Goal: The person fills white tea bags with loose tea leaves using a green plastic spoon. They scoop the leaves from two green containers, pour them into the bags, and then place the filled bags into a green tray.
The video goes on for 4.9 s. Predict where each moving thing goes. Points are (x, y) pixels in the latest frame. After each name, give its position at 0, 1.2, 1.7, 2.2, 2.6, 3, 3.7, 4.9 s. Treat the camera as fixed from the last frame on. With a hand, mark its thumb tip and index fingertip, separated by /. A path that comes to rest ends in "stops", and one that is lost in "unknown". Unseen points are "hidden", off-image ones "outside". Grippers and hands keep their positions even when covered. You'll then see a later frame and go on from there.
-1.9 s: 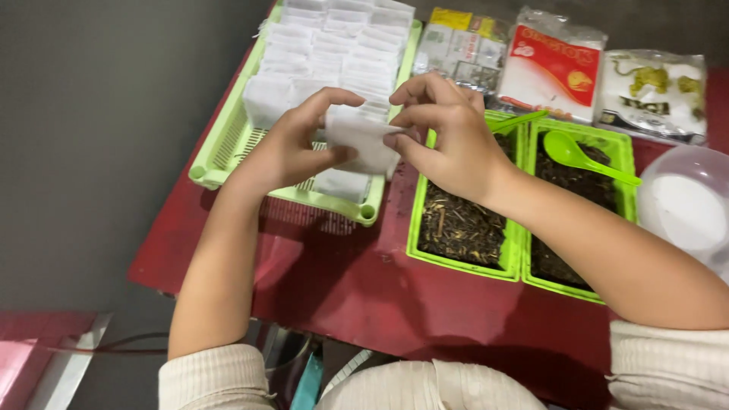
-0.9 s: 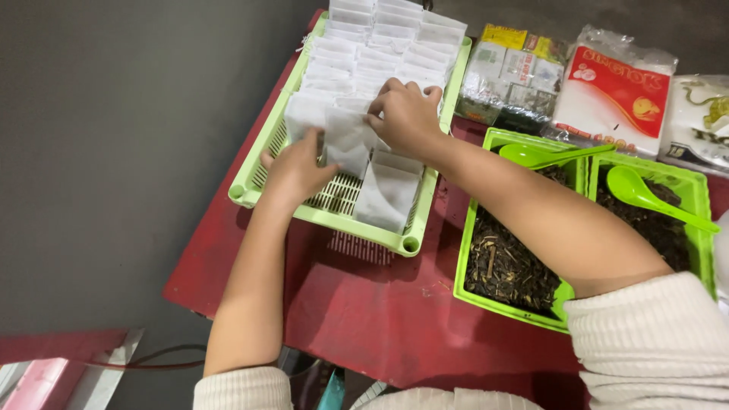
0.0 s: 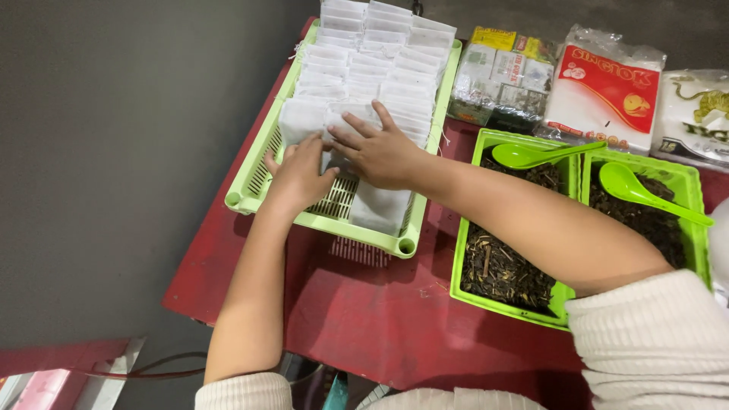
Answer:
white tea bag: hidden hidden hidden hidden outside outside (627, 201) (619, 256)
left hand: (334, 171)/(330, 150) (341, 177)/(336, 162) (441, 208)/(438, 169) (642, 243)/(658, 183) (598, 222)/(611, 166) (608, 228)/(626, 175) (602, 203)/(603, 188) (612, 241)/(634, 225)
right hand: (348, 167)/(331, 144) (386, 171)/(373, 151) (547, 197)/(541, 159) outside outside outside outside (668, 246)/(681, 250)

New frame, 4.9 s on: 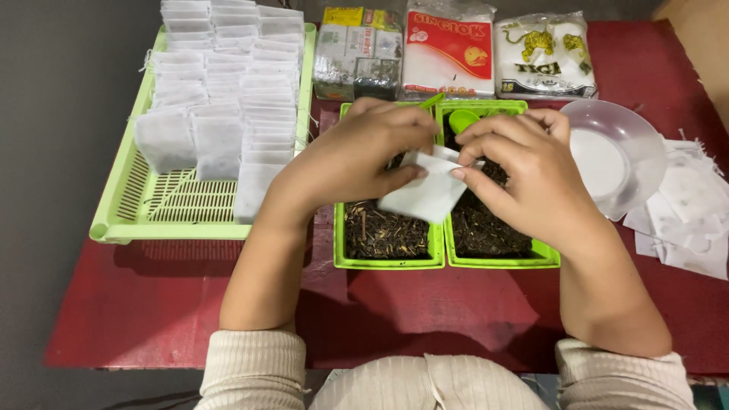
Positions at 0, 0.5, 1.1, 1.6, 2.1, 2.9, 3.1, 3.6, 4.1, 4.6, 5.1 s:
white tea bag: (426, 187) (423, 188) (421, 193) (425, 188) (429, 190) (422, 197) (416, 188) (425, 184) (441, 152) (438, 153) (445, 144)
left hand: (419, 175)/(430, 157) (417, 181)/(419, 169) (425, 189)/(420, 175) (426, 186)/(431, 175) (417, 180)/(440, 175) (412, 181)/(423, 174) (410, 172)/(428, 173) (415, 172)/(443, 170) (416, 192)/(458, 103) (418, 183)/(437, 142) (415, 163)/(444, 121)
right hand: (456, 168)/(468, 169) (450, 190)/(453, 185) (452, 192)/(456, 181) (464, 199)/(448, 176) (450, 196)/(445, 186) (453, 198)/(460, 189) (456, 187)/(442, 183) (455, 188)/(455, 188) (476, 158)/(485, 161) (475, 161)/(480, 162) (469, 167)/(478, 162)

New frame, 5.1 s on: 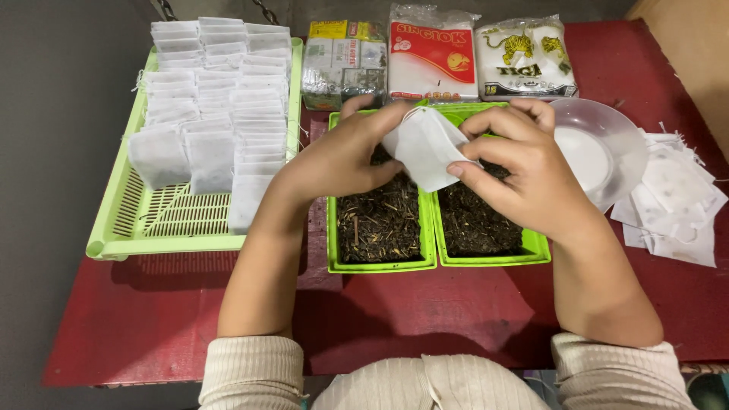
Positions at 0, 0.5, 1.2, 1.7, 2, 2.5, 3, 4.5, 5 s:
white tea bag: (426, 148) (427, 135) (442, 171) (435, 164) (416, 135) (404, 141) (409, 148) (415, 152) (418, 153)
green plastic spoon: (467, 130) (467, 130) (467, 130) (467, 130) (467, 130) (484, 132) (482, 151) (486, 156) (491, 155)
left hand: (399, 167)/(424, 126) (436, 175)/(426, 81) (450, 194)/(474, 131) (438, 190)/(456, 147) (433, 160)/(436, 122) (420, 165)/(414, 120) (427, 168)/(417, 125) (434, 173)/(427, 127) (435, 174)/(430, 128)
right hand: (450, 168)/(458, 164) (447, 161)/(456, 160) (462, 163)/(462, 171) (451, 165)/(442, 153) (493, 144)/(493, 119) (506, 127)/(513, 120) (481, 137)/(476, 130) (512, 142)/(516, 142) (521, 136)/(527, 140)

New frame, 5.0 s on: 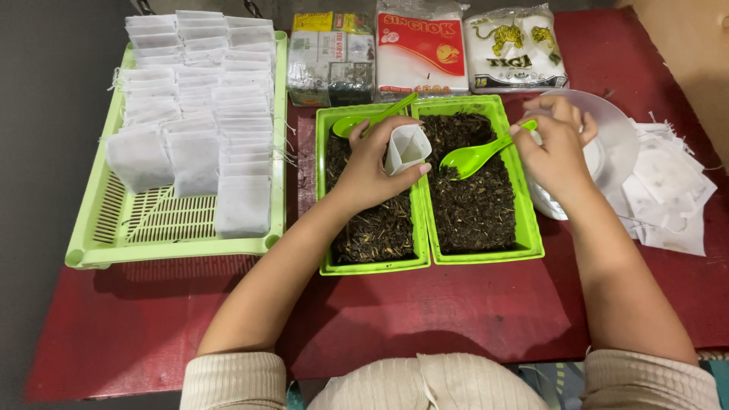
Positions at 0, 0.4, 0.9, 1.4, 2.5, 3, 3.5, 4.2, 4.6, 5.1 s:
green plastic spoon: (483, 151) (490, 145) (485, 114) (435, 133) (467, 156) (471, 163) (472, 165) (488, 143) (490, 122) (441, 133)
right hand: (512, 129)/(518, 133) (527, 121)/(524, 120) (536, 85)/(531, 93) (456, 162)/(455, 141) (483, 139)/(480, 140) (489, 151)/(482, 152) (487, 144)/(481, 147) (516, 111)/(514, 113) (536, 90)/(530, 102) (463, 152)/(465, 133)

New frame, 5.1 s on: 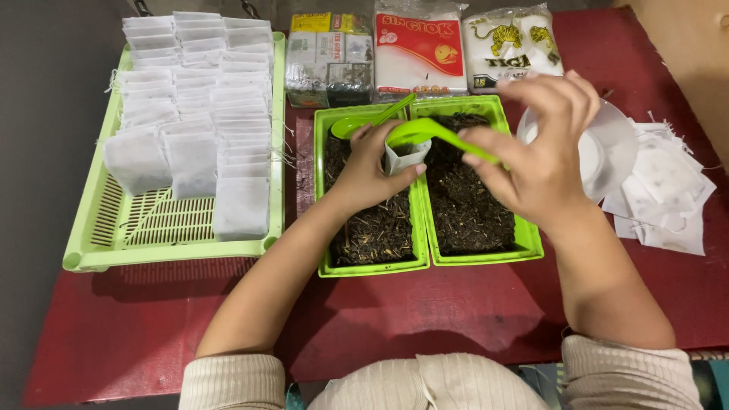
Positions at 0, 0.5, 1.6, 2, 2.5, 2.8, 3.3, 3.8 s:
white tea bag: (407, 155) (402, 145) (408, 150) (409, 151) (405, 157) (408, 153) (399, 140) (404, 143)
green plastic spoon: (440, 133) (493, 123) (494, 154) (499, 143) (478, 118) (450, 120) (487, 116) (478, 168)
left hand: (422, 171)/(409, 126) (414, 160)/(408, 129) (420, 167)/(415, 135) (422, 167)/(417, 136) (424, 174)/(413, 131) (422, 169)/(411, 125) (413, 156)/(403, 124) (414, 159)/(407, 127)
right hand: (461, 152)/(464, 133) (521, 108)/(521, 109) (518, 124)/(515, 126) (528, 110)/(527, 114) (524, 93)/(519, 99) (479, 136)/(480, 129) (534, 111)/(530, 115) (493, 141)/(492, 143)

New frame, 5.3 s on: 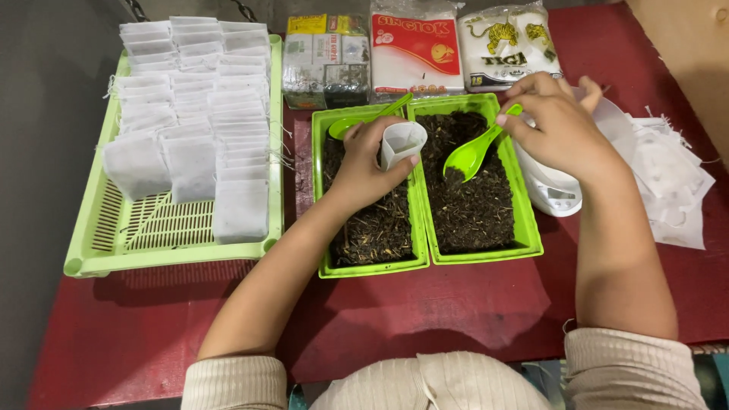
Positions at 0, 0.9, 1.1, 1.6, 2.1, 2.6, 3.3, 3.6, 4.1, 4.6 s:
white tea bag: (402, 146) (404, 147) (402, 153) (392, 151) (381, 145) (388, 149) (408, 153) (410, 151) (395, 152) (411, 137)
green plastic spoon: (481, 145) (489, 124) (472, 114) (453, 118) (470, 154) (472, 159) (478, 102) (457, 109) (469, 138) (491, 133)
left hand: (413, 160)/(406, 130) (415, 163)/(408, 133) (418, 168)/(409, 130) (405, 149)/(393, 112) (385, 133)/(387, 113) (399, 142)/(397, 121) (417, 168)/(417, 142) (419, 166)/(418, 144) (400, 121)/(385, 121) (424, 153)/(418, 124)
right hand: (502, 120)/(510, 128) (529, 91)/(525, 103) (516, 89)/(512, 93) (477, 155)/(487, 125) (486, 135)/(487, 136) (492, 127)/(492, 128) (529, 83)/(519, 84) (501, 111)/(495, 102) (500, 114)/(505, 111) (426, 168)/(424, 158)

